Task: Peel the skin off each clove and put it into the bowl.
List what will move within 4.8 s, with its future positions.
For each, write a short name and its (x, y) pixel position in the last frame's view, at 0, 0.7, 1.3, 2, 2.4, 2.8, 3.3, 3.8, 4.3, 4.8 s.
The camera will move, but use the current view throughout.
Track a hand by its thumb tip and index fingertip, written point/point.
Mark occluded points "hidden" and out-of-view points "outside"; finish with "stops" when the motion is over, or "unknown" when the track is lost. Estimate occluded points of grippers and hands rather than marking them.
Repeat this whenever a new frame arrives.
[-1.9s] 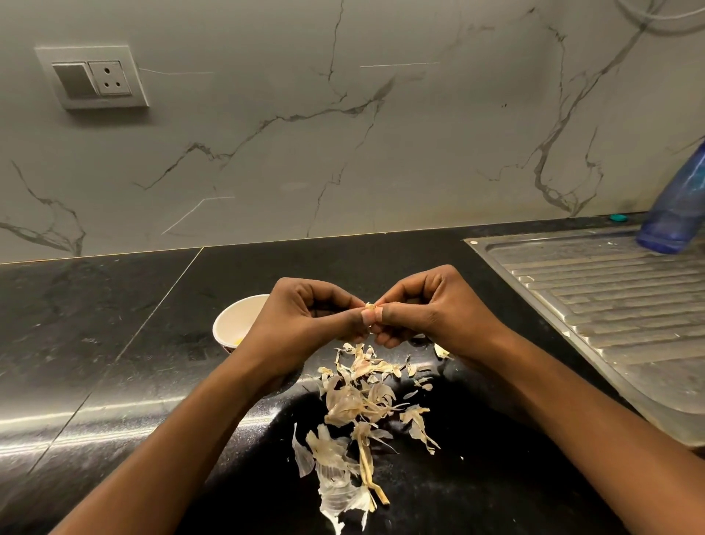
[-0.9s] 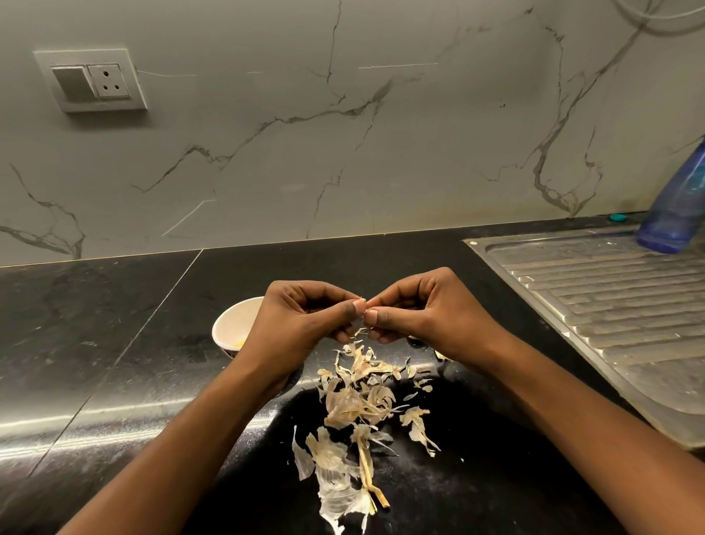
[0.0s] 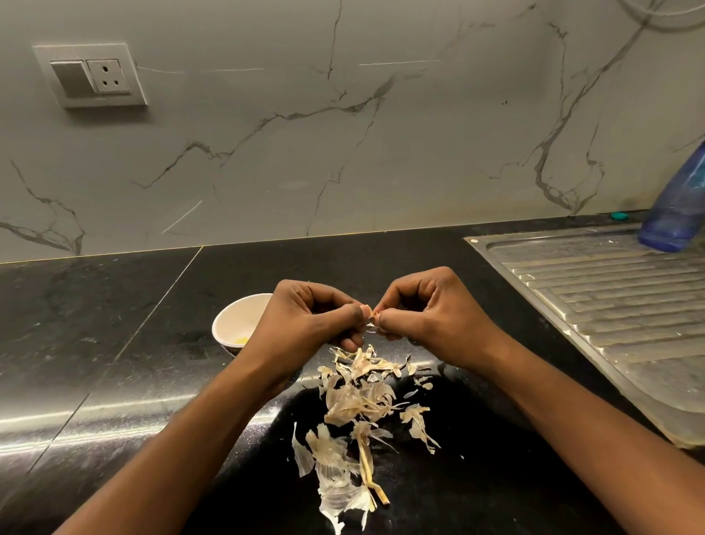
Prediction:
small garlic clove: (368, 313) (367, 310) (367, 298) (241, 340) stops
plump garlic clove: hidden hidden (414, 330) (414, 330) (414, 330) (414, 328) (398, 313) (374, 303) stops
left hand: (360, 313)/(363, 317) (360, 318)/(365, 315) (355, 312)/(359, 301) (269, 306)/(264, 293) (266, 308)/(265, 299) (345, 314)/(339, 307) (372, 323)/(369, 336) (366, 312)/(371, 305) (362, 310)/(368, 297) (365, 312)/(372, 298)
right hand: (378, 315)/(380, 323) (380, 308)/(379, 316) (384, 297)/(380, 303) (370, 331)/(372, 339) (407, 288)/(395, 267) (408, 328)/(412, 323) (396, 318)/(405, 317) (376, 314)/(379, 300) (377, 310)/(372, 303) (379, 307)/(375, 304)

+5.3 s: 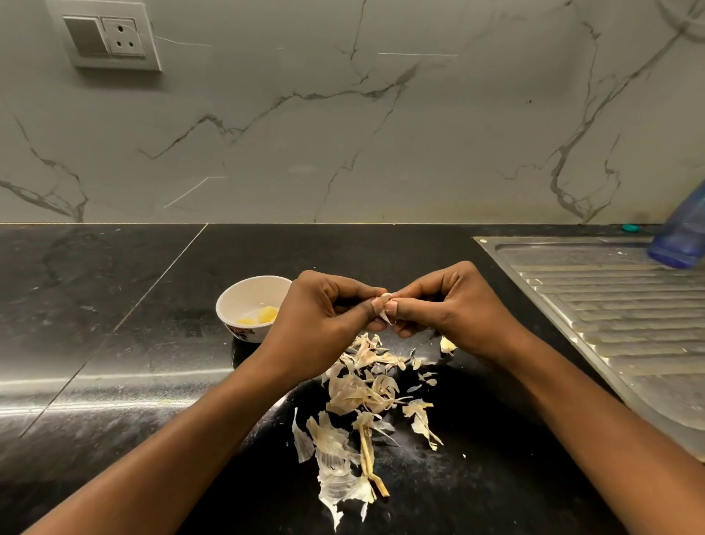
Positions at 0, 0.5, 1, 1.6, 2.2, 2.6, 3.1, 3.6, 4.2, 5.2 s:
plump garlic clove: (387, 304) (386, 303) (386, 307) (384, 307) (375, 295) (380, 296) (375, 293) (379, 299) (375, 306) (374, 309)
left hand: (374, 307)/(383, 292) (373, 303)/(381, 289) (375, 306)/(382, 295) (374, 305)/(383, 293) (365, 297)/(374, 288) (377, 308)/(382, 294) (368, 304)/(376, 294) (374, 311)/(378, 300) (360, 312)/(369, 319) (369, 312)/(378, 305)
right hand: (392, 306)/(387, 302) (395, 304)/(388, 303) (398, 310)/(389, 307) (386, 309)/(385, 309) (390, 301)/(385, 294) (387, 301)/(388, 303) (397, 291)/(397, 294) (384, 300)/(384, 301) (387, 302)/(390, 308) (380, 312)/(374, 304)

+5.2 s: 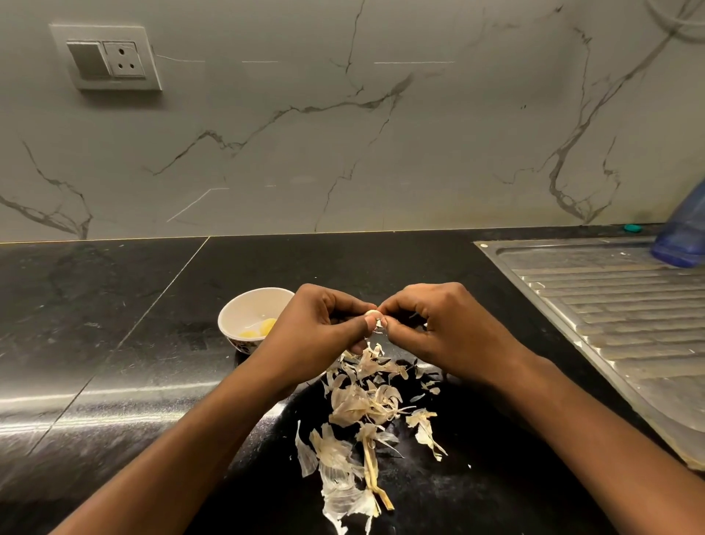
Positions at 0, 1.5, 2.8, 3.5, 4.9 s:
plump garlic clove: (374, 319) (375, 307) (381, 309) (359, 286) (375, 297)
left hand: (370, 321)/(379, 314) (371, 315)/(374, 305) (375, 318)/(381, 304) (355, 291)/(358, 277) (373, 302)/(370, 288)
right hand: (380, 322)/(374, 313) (381, 312)/(378, 300) (387, 308)/(386, 312) (397, 303)/(385, 307) (384, 309)/(381, 305)

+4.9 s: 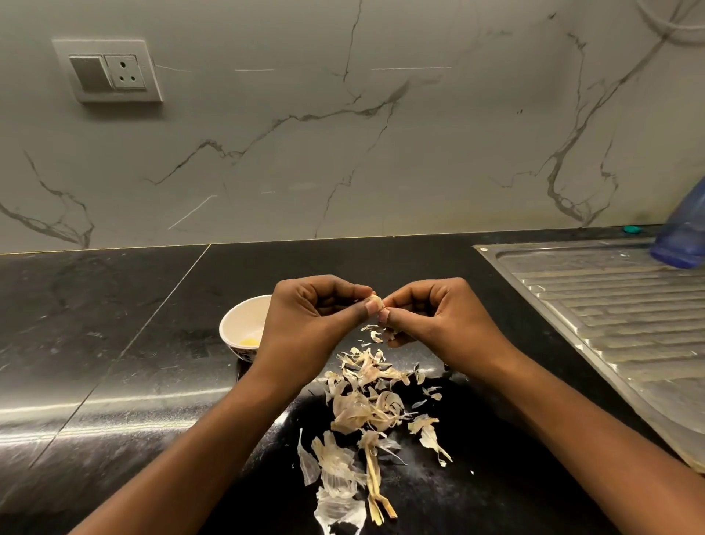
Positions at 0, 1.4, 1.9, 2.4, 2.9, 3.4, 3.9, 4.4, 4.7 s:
plump garlic clove: (374, 303) (374, 305) (370, 310) (357, 295) (368, 297) (377, 300) (378, 301) (372, 296) (378, 303)
left hand: (373, 309)/(370, 294) (366, 309)/(372, 298) (362, 307)/(370, 304) (343, 294)/(355, 285) (356, 300)/(360, 288) (370, 314)/(374, 298) (374, 315)/(375, 292) (370, 309)/(372, 287) (377, 313)/(379, 291)
right hand: (385, 315)/(382, 311) (388, 311)/(383, 307) (386, 314)/(380, 311) (399, 307)/(392, 311) (390, 318)/(387, 308) (388, 313)/(385, 298) (388, 307)/(382, 301) stops

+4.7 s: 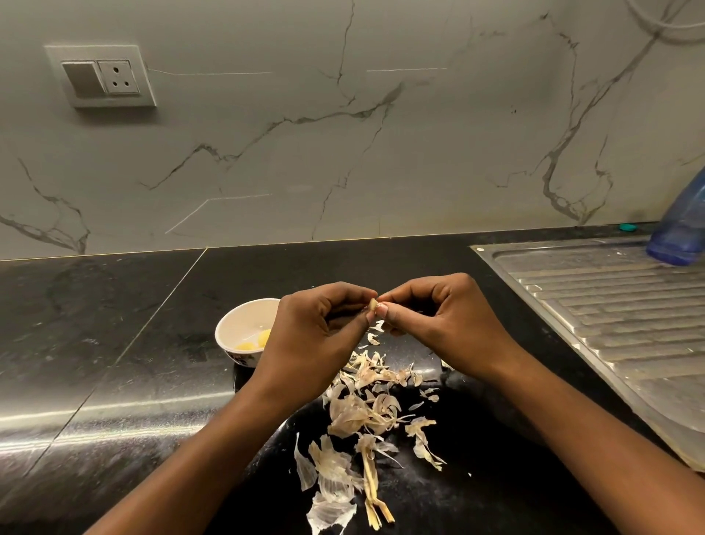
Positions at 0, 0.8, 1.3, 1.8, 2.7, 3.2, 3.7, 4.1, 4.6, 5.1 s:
plump garlic clove: (373, 306) (366, 296) (371, 303) (365, 294) (373, 302) (372, 299) (378, 312) (377, 308) (368, 303) (371, 305)
left hand: (373, 316)/(375, 294) (365, 308)/(364, 277) (370, 314)/(372, 291) (350, 297)/(358, 286) (364, 309)/(366, 291) (359, 305)/(366, 291) (369, 317)/(374, 302) (361, 311)/(373, 299) (356, 308)/(363, 289) (360, 308)/(365, 281)
right hand: (383, 310)/(379, 305) (391, 304)/(388, 305) (379, 311)/(381, 308) (388, 315)/(385, 311) (384, 311)/(380, 302) (389, 312)/(382, 308) (386, 317)/(381, 317) (392, 308)/(388, 308) (396, 303)/(393, 297) (396, 304)/(390, 313)

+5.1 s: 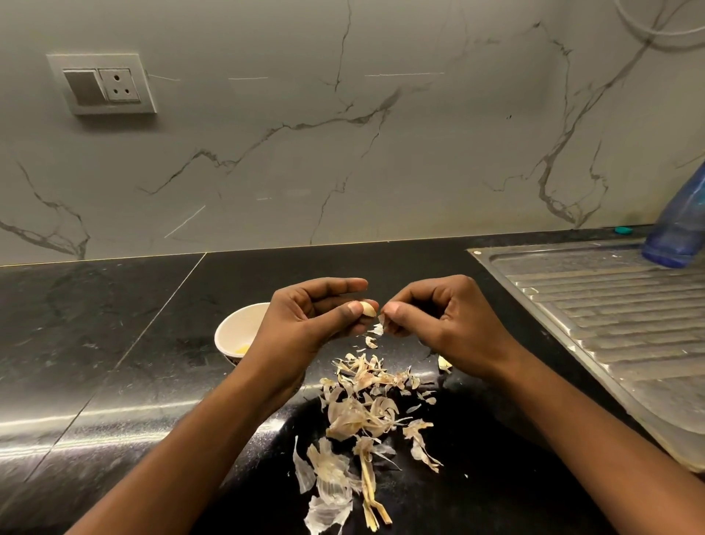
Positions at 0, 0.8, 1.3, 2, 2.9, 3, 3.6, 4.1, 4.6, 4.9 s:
plump garlic clove: (368, 309) (370, 326) (370, 333) (366, 317) (331, 286) (310, 285) (252, 347) hidden hidden hidden
left hand: (357, 312)/(362, 285) (363, 328)/(357, 279) (362, 336)/(354, 274) (369, 332)/(369, 300) (317, 292)/(328, 280) (298, 289)/(309, 278) (269, 312)/(267, 319) (371, 330)/(372, 332) (378, 335)/(381, 339) (373, 330)/(378, 329)
right hand: (393, 307)/(388, 317) (381, 334)/(375, 326) (379, 337)/(371, 329) (378, 321)/(380, 320) (405, 324)/(393, 346) (404, 330)/(398, 356) (418, 319)/(412, 341) (433, 329)/(439, 337) (447, 341)/(447, 340) (451, 332)/(451, 330)

